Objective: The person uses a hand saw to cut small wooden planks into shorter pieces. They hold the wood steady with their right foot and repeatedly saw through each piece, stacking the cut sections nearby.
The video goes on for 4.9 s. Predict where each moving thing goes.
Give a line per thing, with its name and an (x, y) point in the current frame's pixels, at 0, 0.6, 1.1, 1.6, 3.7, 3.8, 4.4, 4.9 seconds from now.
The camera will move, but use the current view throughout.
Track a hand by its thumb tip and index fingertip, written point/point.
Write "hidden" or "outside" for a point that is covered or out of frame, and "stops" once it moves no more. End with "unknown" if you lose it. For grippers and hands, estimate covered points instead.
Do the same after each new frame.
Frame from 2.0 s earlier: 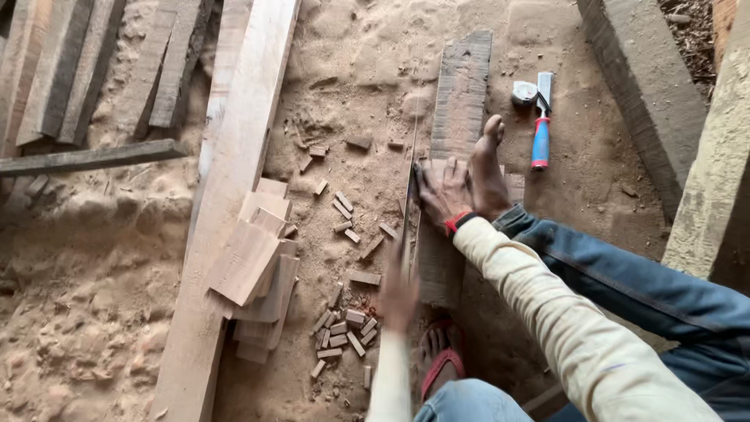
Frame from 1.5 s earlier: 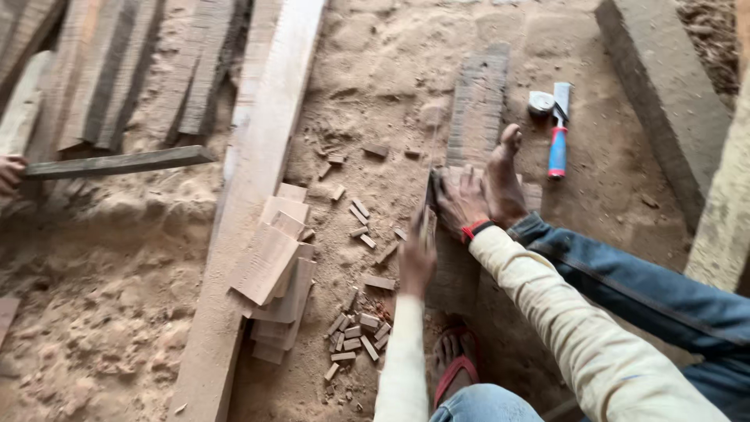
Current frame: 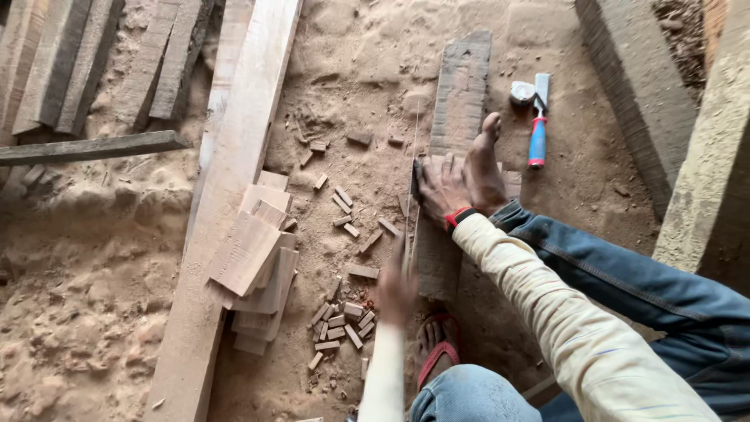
hand saw: (410, 199) (404, 265) (400, 306) (409, 206) (399, 285) (401, 279) (403, 286) (407, 175)
left hand: (418, 262)/(407, 235) (411, 324)/(395, 289) (406, 382)/(393, 350) (415, 278)/(399, 250) (405, 371)/(394, 343) (403, 371)/(388, 343) (404, 377)/(387, 348) (412, 255)/(398, 227)

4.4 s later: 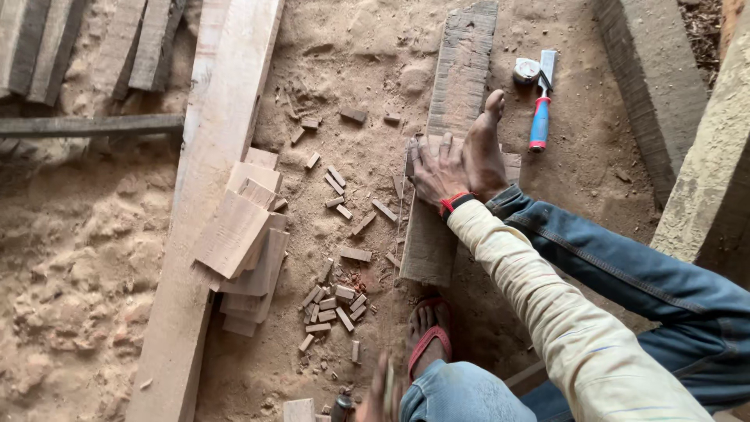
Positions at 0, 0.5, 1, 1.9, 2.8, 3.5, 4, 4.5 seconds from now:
hand saw: (397, 270) (407, 155) (399, 213) (405, 157) (371, 264) (375, 230) (370, 249) (385, 238)
small notched wooden plank: (464, 162) (464, 162) (464, 162) (464, 162) (465, 163) (465, 76) (459, 149) (461, 157)
left hand: (395, 360)/(379, 332) (408, 239)/(395, 210) (397, 311)/(385, 284) (406, 237)/(392, 206) (379, 344)/(360, 316) (392, 327)/(370, 304) (391, 340)/(363, 318) (393, 328)/(374, 303)
right hand: (418, 174)/(415, 137) (418, 172)/(411, 135) (416, 175)/(412, 137) (422, 176)/(413, 137) (419, 171)/(416, 127) (513, 56)/(524, 45) (501, 147)/(506, 162) (451, 134)/(456, 114)

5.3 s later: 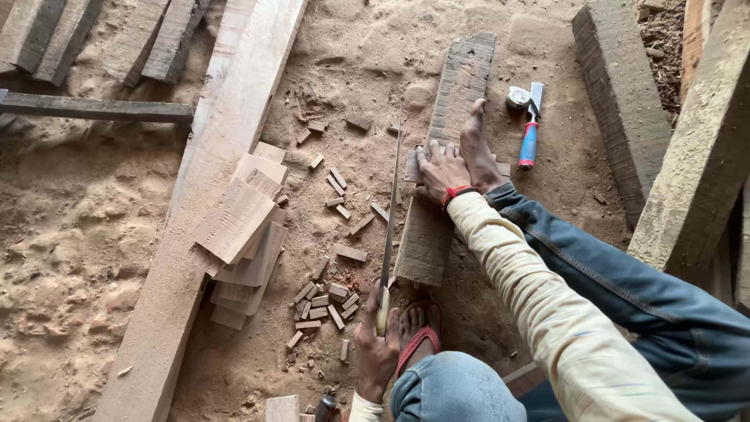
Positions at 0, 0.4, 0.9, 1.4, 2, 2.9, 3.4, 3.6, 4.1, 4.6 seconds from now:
hand saw: (390, 229) (403, 211) (407, 201) (407, 195) (411, 151) (390, 248) (406, 163) (382, 261) (394, 211) (408, 134)
left hand: (392, 311)/(376, 285) (401, 295)/(388, 269) (405, 281)/(392, 255) (404, 278)/(392, 252) (410, 229)/(399, 201) (383, 344)/(376, 316) (404, 248)/(402, 219) (382, 333)/(381, 310) (398, 278)/(384, 255) (403, 192)/(396, 168)
right hand: (424, 182)/(423, 149) (419, 182)/(418, 143) (416, 194)/(415, 152) (419, 188)/(415, 150) (424, 177)/(413, 148) (418, 181)/(413, 151) (422, 175)/(412, 151) (421, 174)/(412, 151) (420, 182)/(411, 155) (420, 170)/(407, 147)

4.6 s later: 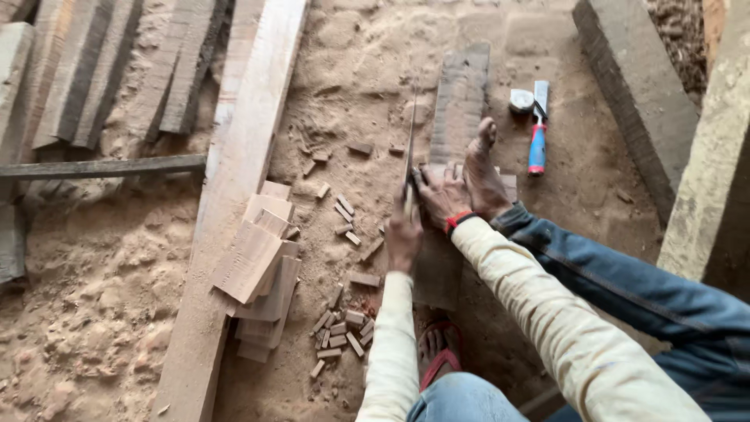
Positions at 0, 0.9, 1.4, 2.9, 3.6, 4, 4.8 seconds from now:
hand saw: (411, 152) (406, 221) (408, 153) (404, 230) (400, 265) (407, 309) (410, 289)
left hand: (413, 211)/(403, 187) (414, 306)/(402, 278) (413, 232)/(403, 203) (412, 307)/(397, 277) (409, 336)/(393, 308) (410, 385)/(390, 360) (408, 341)/(383, 314)
right hand: (428, 185)/(412, 164) (425, 201)/(419, 170) (424, 199)/(416, 171) (422, 203)/(418, 172) (422, 205)/(417, 175) (420, 207)/(418, 168) (425, 198)/(417, 167)

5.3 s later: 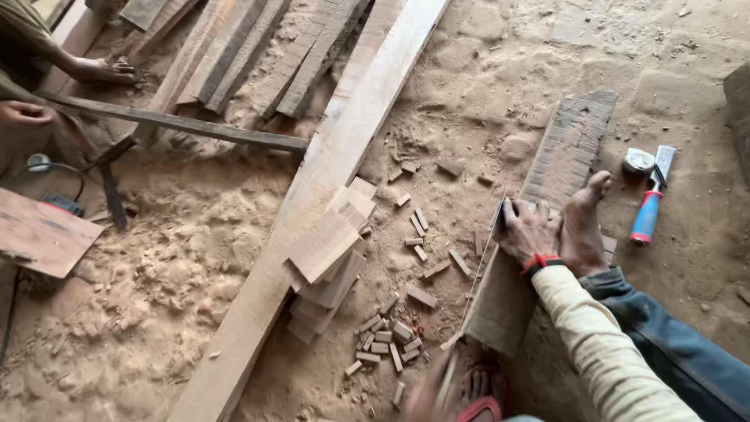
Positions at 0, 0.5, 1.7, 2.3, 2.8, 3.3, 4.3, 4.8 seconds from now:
hand saw: (471, 299) (506, 203) (498, 223) (475, 274) (456, 335) (487, 252) (471, 292) (456, 332)
left hand: (459, 367)/(449, 333) (487, 280)/(483, 247) (487, 299)/(479, 263) (463, 360)/(455, 324) (449, 404)/(444, 374) (471, 330)/(461, 298) (455, 378)/(452, 347) (448, 418)/(435, 381)

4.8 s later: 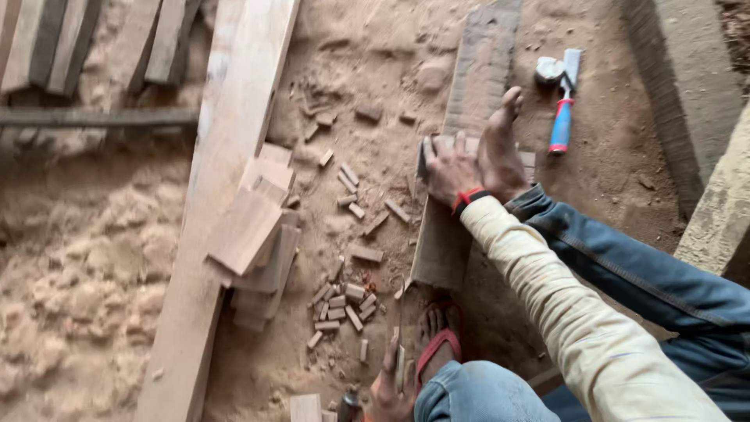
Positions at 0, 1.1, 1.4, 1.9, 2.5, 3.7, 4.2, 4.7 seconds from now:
hand saw: (403, 275) (404, 275) (403, 268) (430, 128) (428, 144) (410, 247) (400, 281) (417, 181)
left hand: (410, 355)/(392, 326) (397, 374)/(378, 347) (395, 371)/(383, 340) (427, 209)/(417, 179) (422, 236)/(411, 205) (406, 339)/(397, 309) (398, 363)/(384, 332) (417, 267)/(401, 234)
right hand: (429, 176)/(429, 138) (427, 172)/(435, 130) (429, 171)/(432, 130) (445, 163)/(437, 132) (441, 162)/(434, 130) (435, 167)/(432, 136) (430, 177)/(429, 141) (433, 170)/(429, 135)

